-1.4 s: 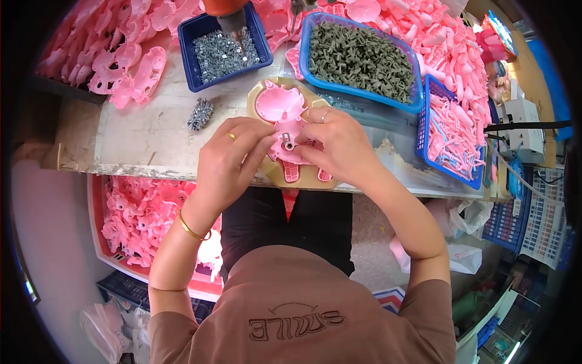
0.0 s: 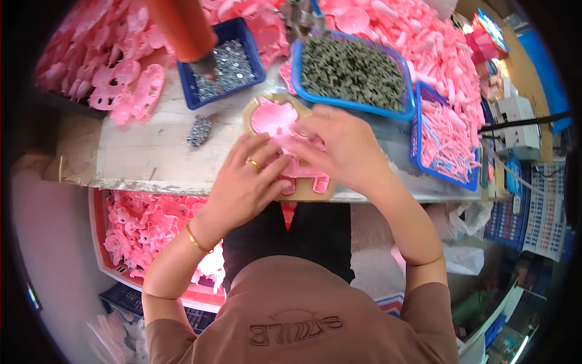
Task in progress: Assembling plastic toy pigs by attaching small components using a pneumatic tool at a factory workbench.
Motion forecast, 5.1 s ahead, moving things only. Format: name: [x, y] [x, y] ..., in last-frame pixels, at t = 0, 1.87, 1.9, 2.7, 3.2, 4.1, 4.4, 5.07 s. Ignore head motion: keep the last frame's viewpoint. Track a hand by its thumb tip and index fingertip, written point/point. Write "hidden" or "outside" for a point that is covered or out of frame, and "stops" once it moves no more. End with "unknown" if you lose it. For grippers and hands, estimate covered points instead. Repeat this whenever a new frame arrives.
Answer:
orange electric screwdriver: [182, 25] [325, 20] [326, 21] [384, 60] [377, 67] [397, 63] [409, 65] [415, 67]
pink toy pig half shell: [289, 147] [299, 152] [300, 153] [303, 150] [305, 151] [305, 150] [297, 146] [298, 145]
left hand: [281, 181]/[285, 157] [293, 141]/[287, 131] [294, 142]/[287, 133] [309, 173]/[311, 145] [310, 174]/[303, 154] [320, 170]/[315, 149] [328, 162]/[326, 151] [331, 168]/[326, 159]
right hand: [293, 141]/[301, 122] [253, 37]/[250, 31] [252, 40]/[252, 34] [326, 94]/[325, 78] [319, 101]/[321, 85] [332, 94]/[328, 74] [336, 97]/[331, 73] [337, 102]/[326, 75]

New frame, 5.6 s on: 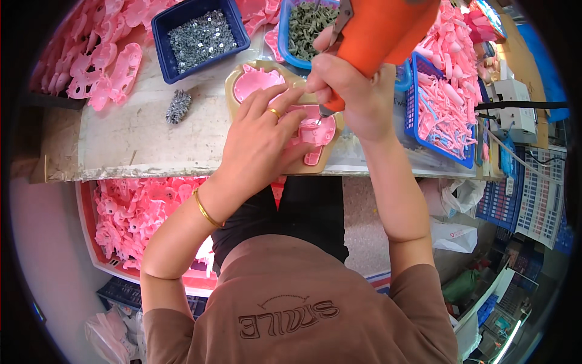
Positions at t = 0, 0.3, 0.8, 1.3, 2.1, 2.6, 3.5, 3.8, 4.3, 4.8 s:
orange electric screwdriver: [382, 36] [378, 40] [303, 9] [117, 16] stops
black pneumatic screwdriver with blue hose: hidden hidden hidden outside [330, 36] outside stops
pink toy pig half shell: [291, 120] [292, 121] [285, 118] [287, 115] [292, 124] [276, 137] hidden hidden hidden hidden
pink toy leg piece: hidden hidden hidden hidden hidden hidden [383, 83] [346, 133] [328, 147] [310, 135]
left hand: [303, 145]/[301, 115] [302, 144]/[293, 125] [285, 152]/[284, 122] [286, 156]/[291, 126] [288, 156]/[291, 128] [242, 180]/[242, 167] [299, 172]/[322, 138] [335, 174]/[357, 155] [319, 179]/[336, 163] [303, 173]/[318, 152]
right hand: [324, 55]/[317, 43] [314, 65]/[316, 57] outside unknown

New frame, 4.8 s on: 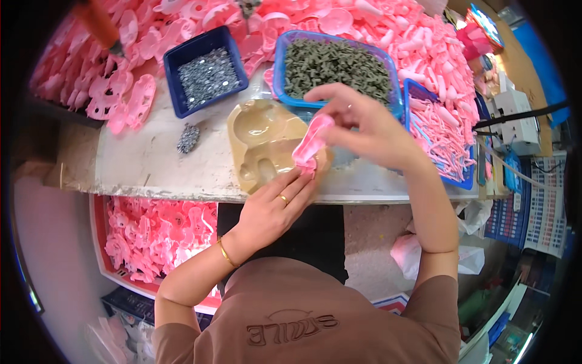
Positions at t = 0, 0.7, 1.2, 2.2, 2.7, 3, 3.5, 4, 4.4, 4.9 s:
pink toy pig half shell: [135, 106] [139, 106] [279, 161] [286, 152] [282, 151] [292, 152] [284, 154] stops
pink toy leg piece: [307, 167] [307, 187] stops
pink toy leg piece: [313, 138] [272, 180] [274, 190] stops
small gray plastic connector: hidden hidden hidden hidden hidden [361, 95] [299, 144] [305, 153] [304, 146] [305, 153]
left hand: [302, 202]/[314, 183] [148, 131]/[141, 120] [241, 190]/[254, 171] [292, 178]/[291, 152] [291, 179]/[287, 158] [299, 158]/[296, 137] [299, 145]/[301, 127] [298, 141]/[302, 136] [297, 129]/[302, 132] [299, 138]/[303, 139]
right hand: [322, 127]/[310, 113] [277, 169]/[271, 155] [337, 116]/[332, 108] [320, 174]/[319, 157] [371, 88]/[375, 86] [366, 98]/[361, 96] [410, 143]/[408, 133] [443, 143]/[445, 138] [341, 152]/[339, 142] [323, 159]/[324, 153]

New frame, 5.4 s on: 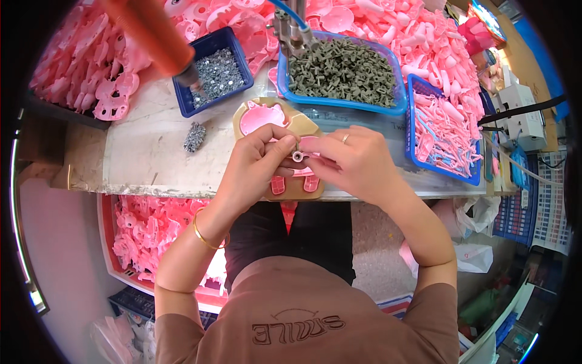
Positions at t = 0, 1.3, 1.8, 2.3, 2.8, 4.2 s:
orange electric screwdriver: [153, 35] [153, 35] [153, 35] [153, 35] [136, 3] [260, 33]
pink toy pig half shell: [284, 150] [284, 150] [284, 146] [293, 152] [297, 150] [300, 153]
small gray plastic connector: [297, 155] hidden hidden [270, 162] stops
thin pink plastic lever: [306, 156] [286, 158] stops
left hand: [290, 136]/[296, 141] [275, 189]/[274, 167] [277, 186]/[274, 163] [265, 170]/[267, 149] [228, 99]/[229, 91] [285, 161]/[277, 153]
right hand: [314, 160]/[304, 146] [299, 161]/[298, 153] [309, 156]/[314, 152] [195, 56]/[209, 9] [111, 30]/outside [211, 90]/[202, 65]

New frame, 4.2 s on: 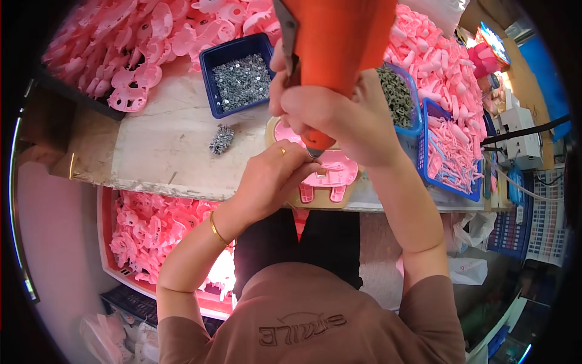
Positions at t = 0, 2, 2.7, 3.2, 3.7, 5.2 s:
orange electric screwdriver: [332, 50] outside stops
black pneumatic screwdriver with blue hose: [366, 49] [366, 49] [374, 79] [364, 84] outside outside
pink toy pig half shell: [320, 164] [320, 158] [323, 164] [324, 161] [203, 224] hidden
left hand: [317, 171]/[309, 162] [318, 193]/[323, 165] [319, 191]/[322, 167] [319, 191]/[324, 168] [189, 254]/[186, 245] [317, 205]/[339, 196]

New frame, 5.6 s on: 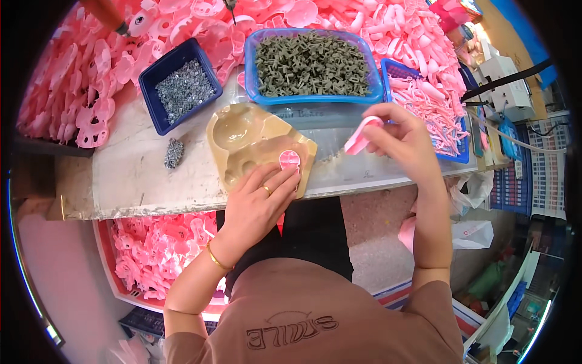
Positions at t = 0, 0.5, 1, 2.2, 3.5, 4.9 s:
pink toy leg piece: [290, 163] [293, 185] [296, 183] [302, 184] [302, 179] [302, 174]
pink toy leg piece: [362, 135] [257, 172] [261, 179] [266, 180] [261, 178] [261, 178]
left hand: [289, 194]/[298, 176] [260, 213]/[266, 203] [146, 58]/[143, 50] [102, 49]/[102, 41] [73, 53]/[71, 49] [98, 46]/[102, 42]
right hand: [367, 128]/[367, 115] [257, 163]/[264, 155] [265, 162]/[264, 153] [273, 164]/[272, 157] [280, 157]/[279, 151] [276, 153]/[274, 150]

